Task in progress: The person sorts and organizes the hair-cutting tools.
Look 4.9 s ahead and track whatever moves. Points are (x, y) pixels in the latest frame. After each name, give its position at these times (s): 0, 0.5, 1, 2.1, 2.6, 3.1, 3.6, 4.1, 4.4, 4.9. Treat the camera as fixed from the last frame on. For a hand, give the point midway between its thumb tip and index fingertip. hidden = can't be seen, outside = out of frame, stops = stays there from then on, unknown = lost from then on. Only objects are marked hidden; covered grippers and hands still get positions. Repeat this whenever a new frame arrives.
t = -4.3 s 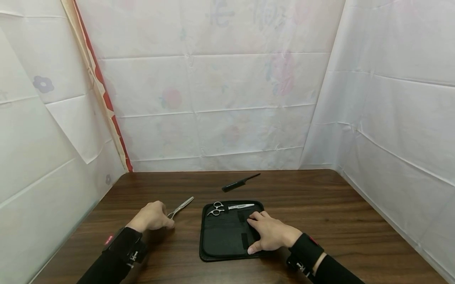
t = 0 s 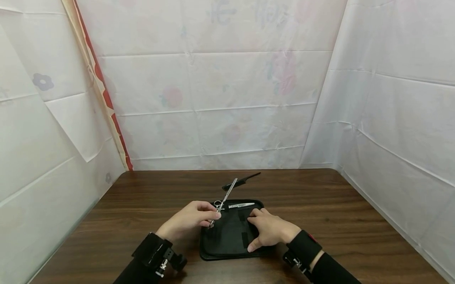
silver thinning shears: (223, 203) (226, 202) (228, 202) (231, 202) (234, 202) (236, 201) stops
left hand: (213, 216) (214, 216) (216, 217) (220, 218) (224, 219) (226, 219) stops
right hand: (241, 236) (241, 236) (242, 232) (238, 199) (234, 197) (231, 198) stops

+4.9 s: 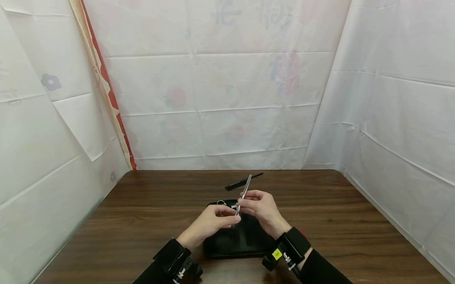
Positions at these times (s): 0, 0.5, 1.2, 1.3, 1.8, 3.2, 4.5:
silver thinning shears: (242, 200) (243, 198) (245, 195) (245, 196) (247, 196) (251, 196) (254, 193)
left hand: (232, 217) (233, 216) (224, 215) (222, 215) (218, 217) (212, 227) unknown
right hand: (234, 199) (235, 197) (237, 195) (237, 195) (238, 197) (244, 197) (249, 197)

